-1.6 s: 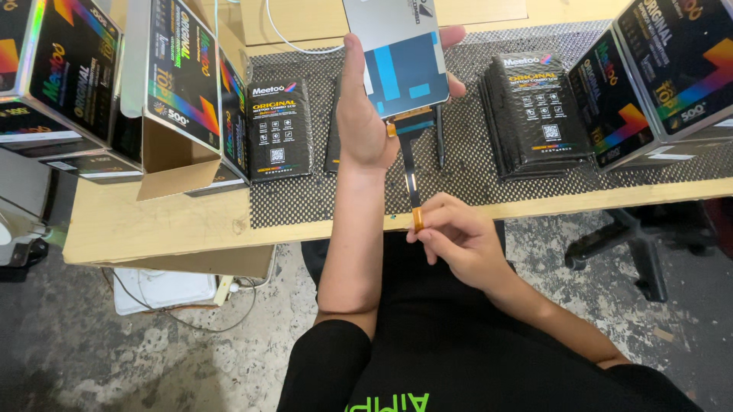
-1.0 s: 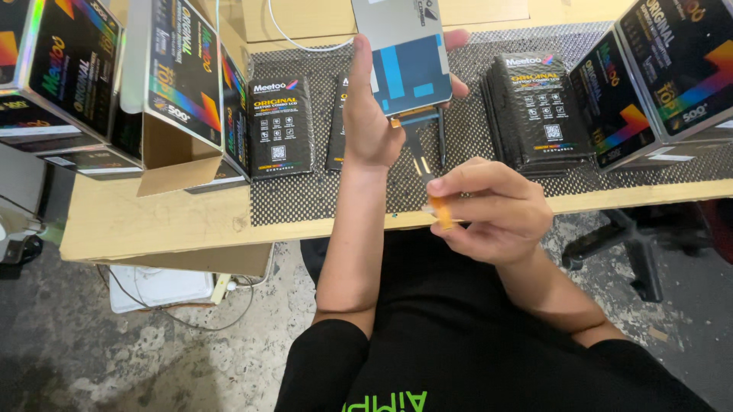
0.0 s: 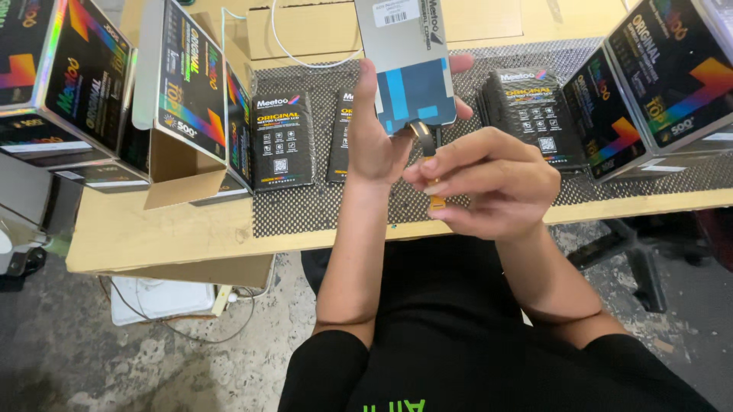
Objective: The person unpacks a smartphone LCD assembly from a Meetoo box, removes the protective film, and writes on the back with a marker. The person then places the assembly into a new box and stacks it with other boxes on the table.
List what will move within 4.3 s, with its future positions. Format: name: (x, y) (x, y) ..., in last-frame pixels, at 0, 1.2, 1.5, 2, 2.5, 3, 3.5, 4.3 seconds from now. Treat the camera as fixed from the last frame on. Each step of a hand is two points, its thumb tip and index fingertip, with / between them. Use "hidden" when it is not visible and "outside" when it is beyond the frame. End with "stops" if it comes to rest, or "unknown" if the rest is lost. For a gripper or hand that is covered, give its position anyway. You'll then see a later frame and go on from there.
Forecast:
smartphone LCD assembly: (405, 57) (427, 63) (431, 64) (454, 78) (424, 67) (403, 66) (408, 68) (433, 72)
left hand: (363, 64)/(443, 53) (379, 82)/(472, 76) (386, 81)/(474, 73) (422, 116)/(446, 78) (417, 109)/(430, 81) (400, 82)/(439, 80) (415, 87)/(446, 79) (445, 121)/(458, 94)
right hand: (428, 215)/(436, 194) (457, 189)/(462, 172) (454, 170)/(459, 154) (462, 67)/(456, 68) (482, 70)/(466, 43) (420, 136)/(440, 32) (447, 110)/(445, 45) (503, 82)/(467, 58)

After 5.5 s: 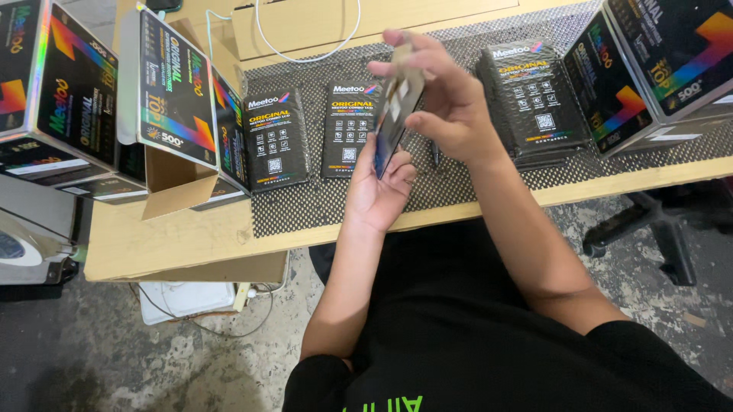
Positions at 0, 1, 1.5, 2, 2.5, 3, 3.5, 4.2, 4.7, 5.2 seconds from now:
smartphone LCD assembly: (396, 112) (384, 141) (384, 148) (388, 110) (415, 111) (437, 125) (429, 138) (425, 164) (430, 189) (428, 197)
left hand: (374, 140)/(386, 131) (367, 144)/(379, 134) (367, 145)/(378, 126) (343, 146)/(346, 145) (396, 160)/(381, 158) (456, 207)/(457, 157) (456, 223)/(463, 202) (447, 221)/(452, 215) (436, 172)/(436, 161) (439, 167)/(439, 144)
right hand: (410, 125)/(396, 71) (408, 192)/(384, 168) (411, 195)/(403, 202) (394, 154)/(416, 93) (409, 139)/(423, 100) (450, 134)/(401, 97) (437, 161)/(388, 114) (441, 198)/(403, 109) (436, 225)/(390, 174) (438, 228)/(398, 182)

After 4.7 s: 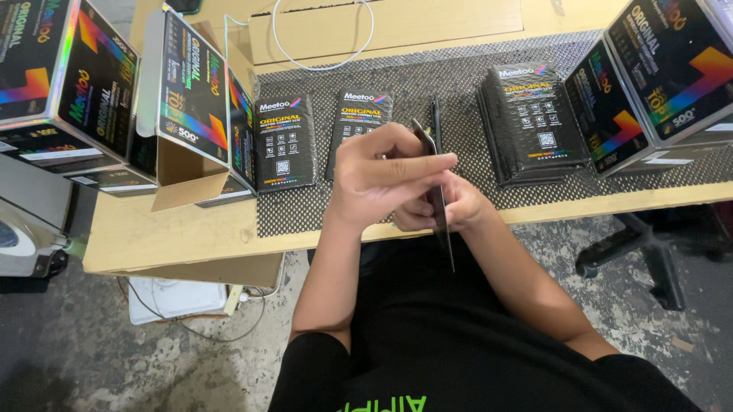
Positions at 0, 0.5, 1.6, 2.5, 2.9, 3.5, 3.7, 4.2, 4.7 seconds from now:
smartphone LCD assembly: (438, 195) (435, 202) (448, 131) (397, 125) (398, 128) (400, 128) (392, 126) (385, 122) (380, 120)
clear printed protective film: hidden hidden hidden (397, 125) (398, 128) (400, 129) (393, 135) (388, 180) (409, 182)
left hand: (447, 176)/(448, 166) (451, 171)/(452, 149) (405, 202)/(432, 188) (355, 175)/(354, 166) (352, 178)/(350, 168) (355, 178)/(346, 163) (350, 178)/(338, 162) (349, 176)/(335, 161) (346, 179)/(331, 162)
right hand: (439, 231)/(397, 180) (442, 234)/(405, 188) (438, 145)/(450, 141) (475, 131)/(468, 113) (473, 131)/(473, 120) (449, 136)/(452, 131) (400, 176)/(397, 176) (440, 216)/(440, 213) (462, 191)/(462, 191)

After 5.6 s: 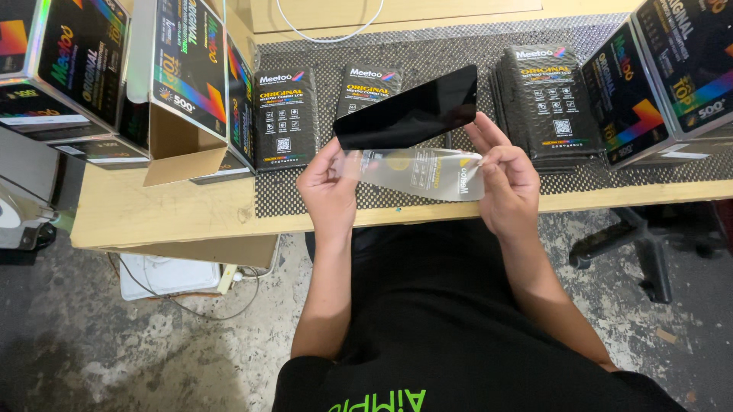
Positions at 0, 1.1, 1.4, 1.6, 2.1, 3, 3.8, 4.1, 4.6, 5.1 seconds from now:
smartphone LCD assembly: (407, 111) (414, 119) (415, 121) (416, 123) (419, 128) (418, 140) (423, 153) (430, 157) (425, 133) (433, 96)
clear printed protective film: (415, 173) (415, 174) (414, 176) (413, 176) (421, 154) (418, 140) (423, 154) (428, 158) (426, 130) (438, 82)
left hand: (361, 161)/(348, 141) (364, 159)/(354, 140) (362, 156)/(352, 138) (360, 158)/(350, 139) (364, 160)/(355, 142) (358, 162)/(355, 144) (360, 165)/(360, 148) (370, 172)/(370, 154) (364, 137)/(369, 127) (343, 102)/(357, 98)
right hand: (489, 169)/(485, 173) (491, 171)/(492, 175) (489, 175)/(488, 178) (491, 178)/(488, 181) (500, 165)/(499, 169) (501, 168)/(503, 159) (491, 188)/(496, 183) (504, 178)/(505, 179) (504, 124)/(507, 135) (558, 63)/(561, 55)

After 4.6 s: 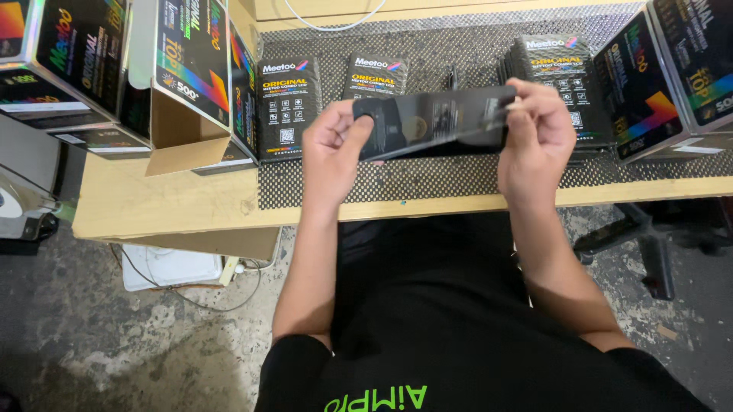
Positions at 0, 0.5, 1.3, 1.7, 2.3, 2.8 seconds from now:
smartphone LCD assembly: (433, 122) (444, 82) (461, 108) (462, 110) (472, 102) (475, 109)
clear printed protective film: (434, 120) (450, 68) (473, 92) (477, 94) (485, 82) (493, 90)
left hand: (370, 126)/(375, 116) (350, 88)/(365, 85) (345, 104)/(360, 109) (347, 117)/(359, 110) (366, 100)/(377, 93) (371, 115)/(382, 106)
right hand: (514, 114)/(517, 125) (576, 47)/(579, 40) (640, 69)/(638, 63) (638, 63)/(634, 61) (634, 51)/(631, 53) (646, 54)/(640, 57)

